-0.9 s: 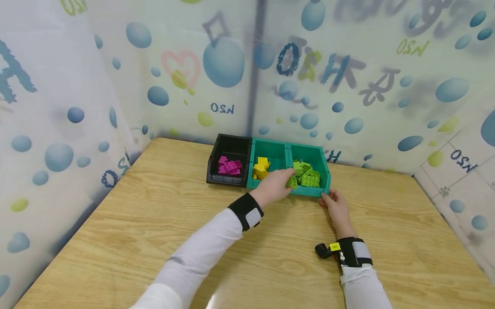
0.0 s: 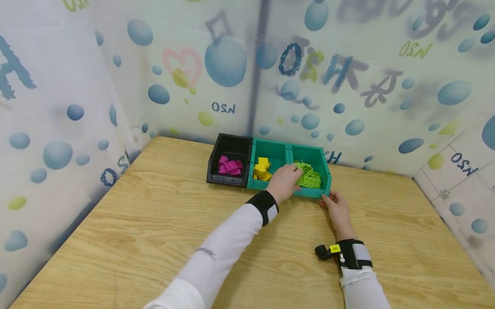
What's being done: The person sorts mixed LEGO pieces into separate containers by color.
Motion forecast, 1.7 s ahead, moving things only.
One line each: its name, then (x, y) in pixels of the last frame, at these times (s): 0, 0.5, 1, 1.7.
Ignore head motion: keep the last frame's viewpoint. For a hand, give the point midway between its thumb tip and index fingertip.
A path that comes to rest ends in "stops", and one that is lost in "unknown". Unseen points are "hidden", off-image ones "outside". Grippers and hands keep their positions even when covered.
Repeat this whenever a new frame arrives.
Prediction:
left hand: (298, 183) (299, 181) (299, 182) (277, 183)

